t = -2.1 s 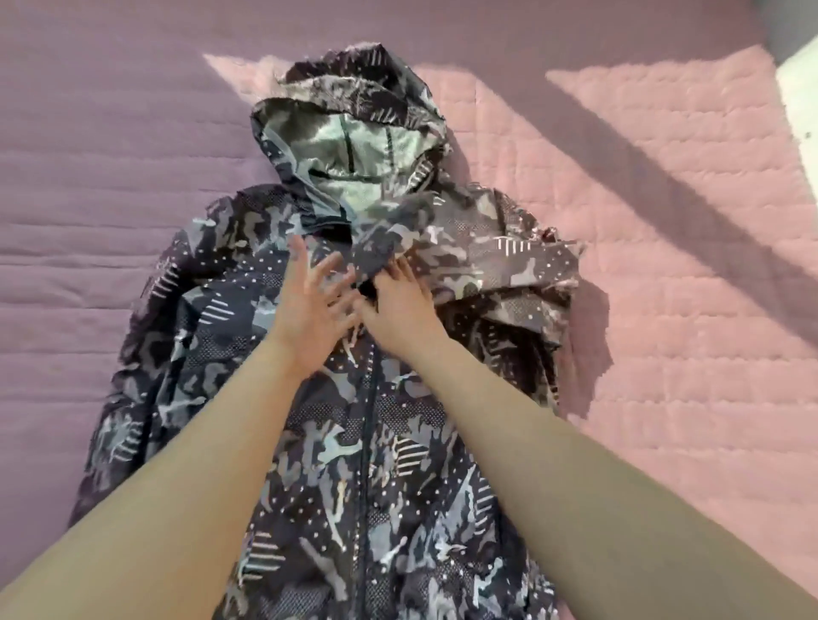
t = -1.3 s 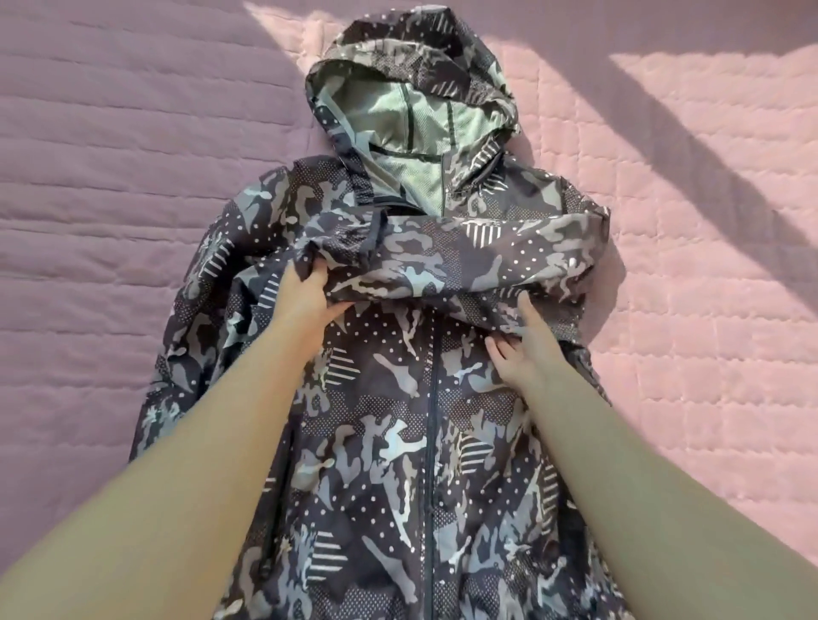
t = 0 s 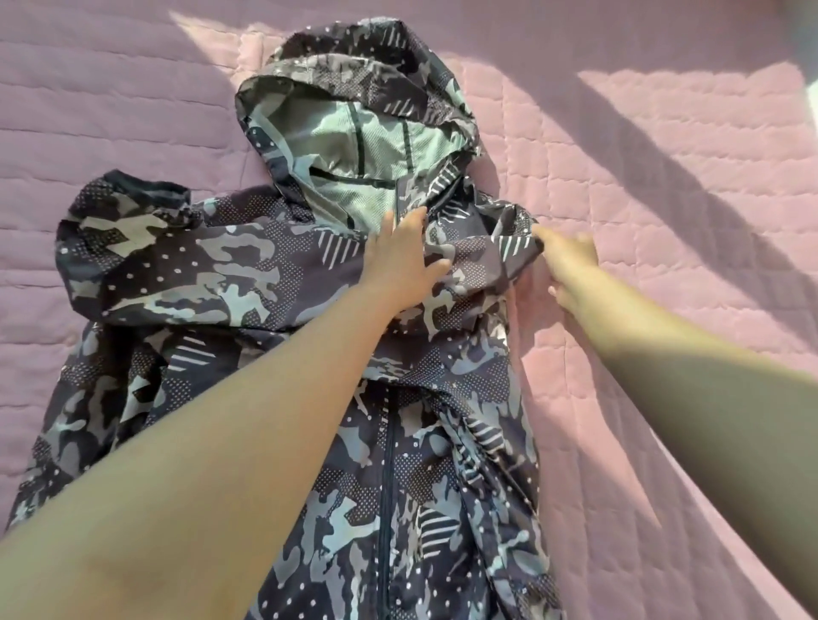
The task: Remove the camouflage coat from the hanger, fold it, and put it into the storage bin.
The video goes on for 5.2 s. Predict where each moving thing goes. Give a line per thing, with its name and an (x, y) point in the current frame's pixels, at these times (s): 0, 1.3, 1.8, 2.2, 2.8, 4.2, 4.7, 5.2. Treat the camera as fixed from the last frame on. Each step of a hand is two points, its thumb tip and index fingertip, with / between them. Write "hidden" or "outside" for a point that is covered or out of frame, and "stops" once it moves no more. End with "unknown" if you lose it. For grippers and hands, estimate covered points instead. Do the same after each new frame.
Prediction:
camouflage hooded jacket: (358, 390) (331, 376) (334, 380) (332, 405) (339, 409) (300, 397) (334, 392) (346, 396)
left hand: (446, 258)/(423, 205) (390, 381)/(404, 344) outside outside (417, 572)/(422, 531) (284, 306)/(279, 257) (252, 335)/(260, 314) (354, 345)/(345, 282)
right hand: (528, 227)/(549, 230) (444, 443)/(444, 396) outside outside (426, 573)/(426, 503) (310, 193)/(347, 209) (472, 303)/(476, 310) (381, 350)/(388, 300)

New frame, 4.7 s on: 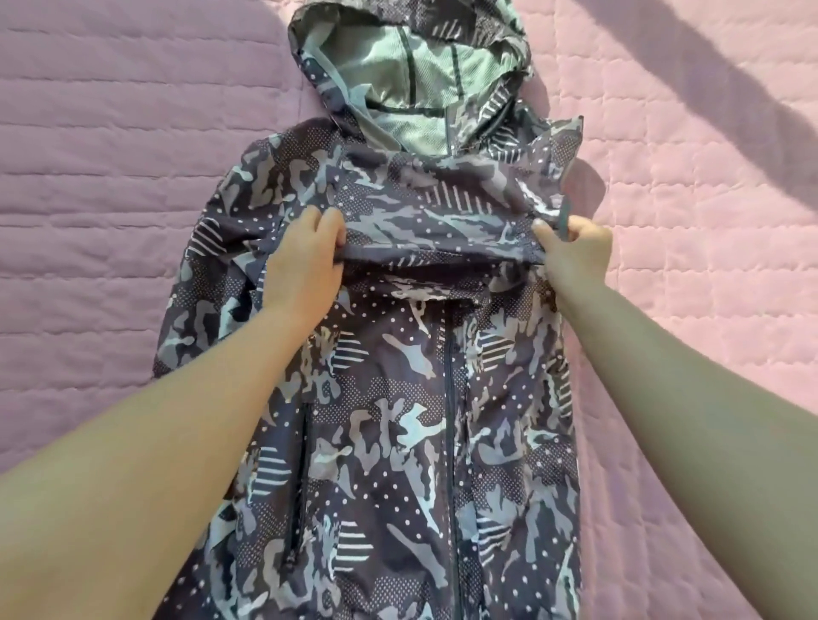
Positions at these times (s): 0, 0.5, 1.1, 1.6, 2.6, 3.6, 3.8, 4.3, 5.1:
camouflage hooded jacket: (403, 313) (412, 319) (393, 327) (357, 348) (150, 313) (79, 357) (126, 356) (358, 330) (434, 313)
left hand: (328, 261)/(335, 241) (418, 271)/(406, 211) (292, 342)/(311, 326) (181, 441)/(166, 435) outside outside outside (218, 321)/(178, 277) (287, 200)/(317, 124)
right hand: (530, 226)/(533, 234) (442, 275)/(447, 228) (454, 318)/(449, 296) (271, 423)/(262, 414) (26, 272)/(32, 267) outside outside (477, 225)/(453, 198) (593, 283)/(604, 286)

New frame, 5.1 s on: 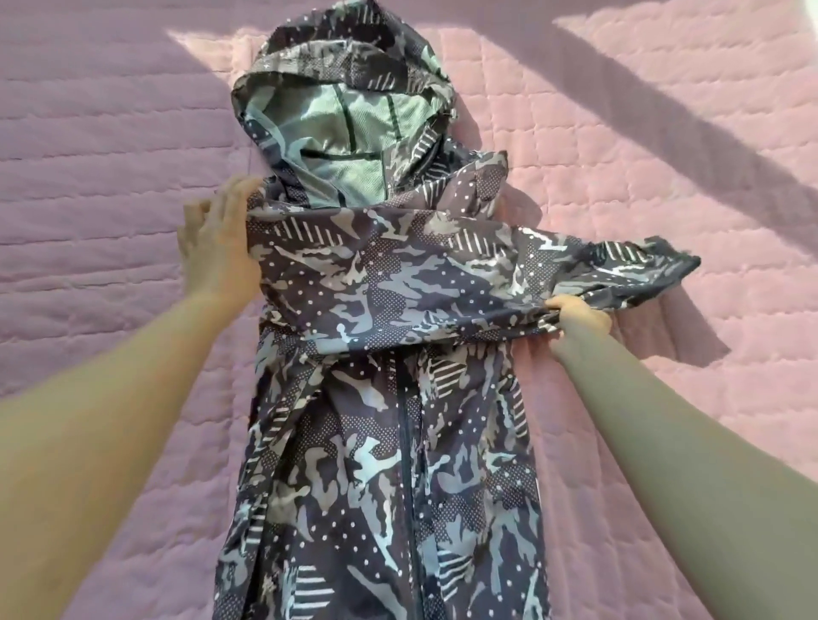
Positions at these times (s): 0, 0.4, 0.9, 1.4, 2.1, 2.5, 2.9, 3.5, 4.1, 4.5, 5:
camouflage hooded jacket: (383, 345) (390, 349) (393, 347) (399, 345) (400, 338) (385, 353) (379, 359) (388, 369) (381, 387) (385, 390) (392, 389)
left hand: (232, 251)/(253, 181) (268, 240)/(245, 214) (293, 210)/(273, 210) (375, 288)/(347, 235) (424, 344)/(395, 261) (376, 378)/(360, 317) (305, 313)/(278, 266) (297, 500)/(249, 457) outside outside/(273, 612) outside
right hand: (539, 303)/(552, 304) (555, 283)/(545, 298) (554, 317)/(559, 331) (569, 300)/(576, 318) (610, 283)/(617, 271) (332, 325)/(326, 258) (388, 325)/(380, 285) (389, 408)/(383, 372) (284, 563)/(285, 571) outside/(322, 603) (328, 434)/(339, 428)

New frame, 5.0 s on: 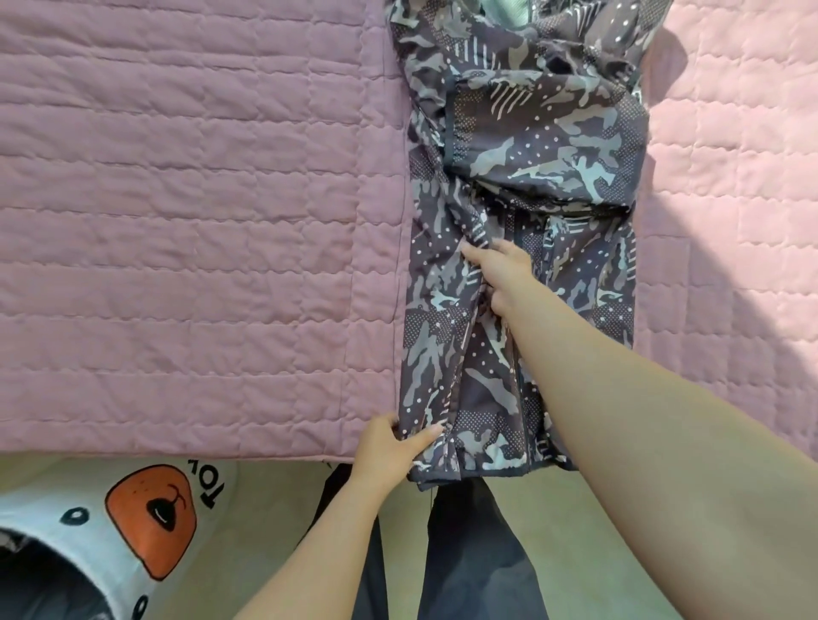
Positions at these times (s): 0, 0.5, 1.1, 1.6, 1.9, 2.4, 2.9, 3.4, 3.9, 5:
camouflage hooded jacket: (524, 205) (528, 198) (525, 203) (529, 197) (523, 199) (538, 145) (536, 154) (511, 232) (520, 250) (513, 239)
left hand: (443, 431)/(426, 425) (442, 408)/(405, 414) (442, 456)/(457, 368) (356, 399)/(431, 353) (391, 367)/(451, 336) (429, 263)/(420, 276) (406, 242)/(398, 266) (395, 351)/(387, 392) (495, 401)/(502, 359) (402, 73)/(409, 50)
right hand: (452, 243)/(461, 240) (479, 244)/(508, 216) (463, 431)/(456, 377) (658, 386)/(587, 339) (609, 384)/(561, 346) (617, 279)/(613, 296) (635, 256)/(627, 276) (605, 359)/(606, 377) (556, 371)/(565, 326) (589, 55)/(576, 48)

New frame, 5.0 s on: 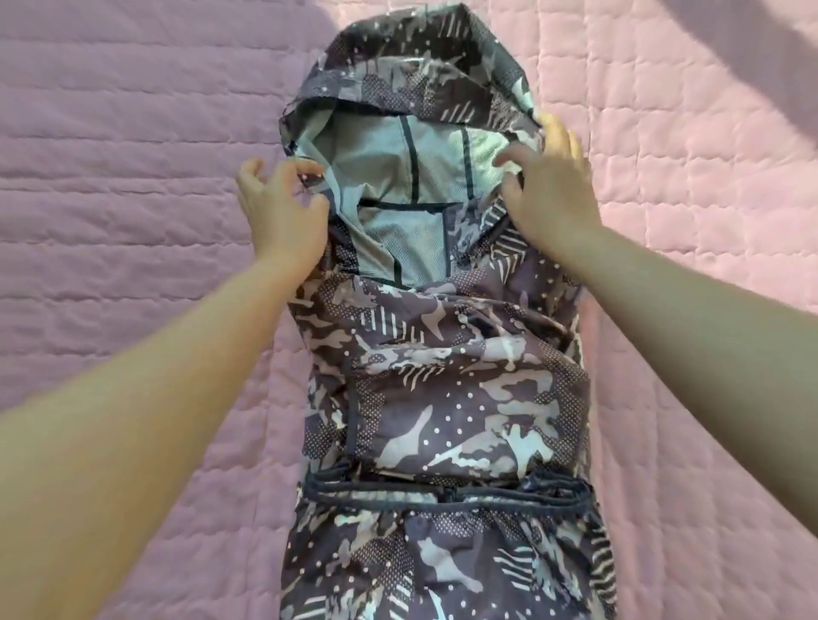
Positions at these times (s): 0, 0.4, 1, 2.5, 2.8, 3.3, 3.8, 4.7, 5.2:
camouflage hooded jacket: (447, 364) (445, 353) (445, 353) (447, 428) (448, 429) (447, 416) (448, 411) (455, 355) (443, 320)
left hand: (310, 198)/(319, 174) (308, 138)/(319, 103) (339, 178)/(309, 97) (431, 419)/(426, 325) (414, 421)/(402, 334) (281, 530)/(386, 521) (286, 520)/(377, 521) (286, 335)/(292, 364) (307, 289)/(297, 294)
right hand: (512, 173)/(500, 164) (536, 151)/(529, 145) (533, 158)/(574, 108) (451, 387)/(461, 322) (476, 400)/(493, 334) (597, 559)/(505, 528) (606, 530)/(520, 520) (617, 379)/(589, 355) (595, 292)/(593, 294)

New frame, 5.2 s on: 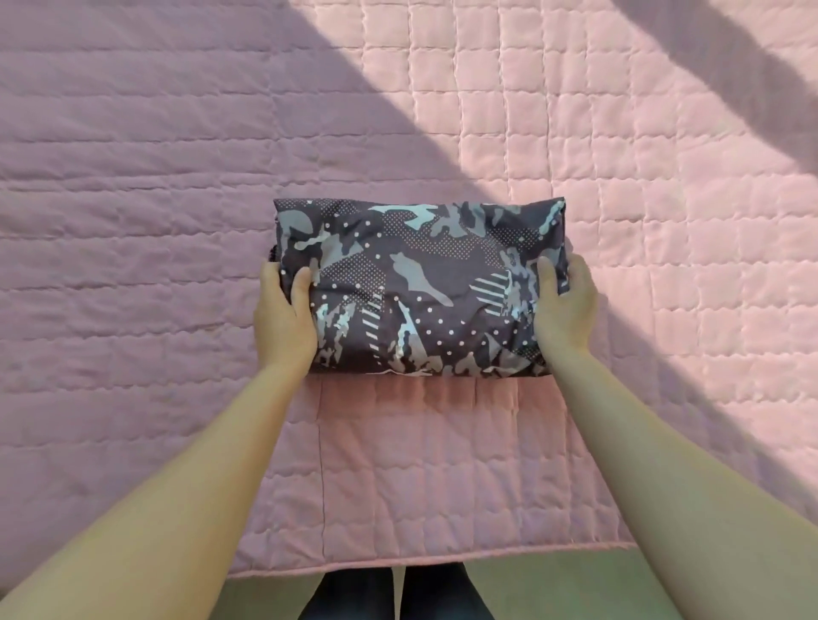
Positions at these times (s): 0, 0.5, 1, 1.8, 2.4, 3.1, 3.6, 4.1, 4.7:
camouflage hooded jacket: (422, 288) (418, 286) (420, 284) (260, 382) outside outside outside outside (104, 592)
left hand: (303, 265)/(294, 272) (410, 300)/(405, 253) (334, 246)/(278, 213) (72, 439)/(110, 429) outside outside outside outside outside
right hand: (549, 256)/(550, 260) (448, 279)/(454, 237) (495, 260)/(560, 248) (356, 274)/(375, 260) outside outside outside (33, 595)/(34, 566) (117, 535)/(64, 559)

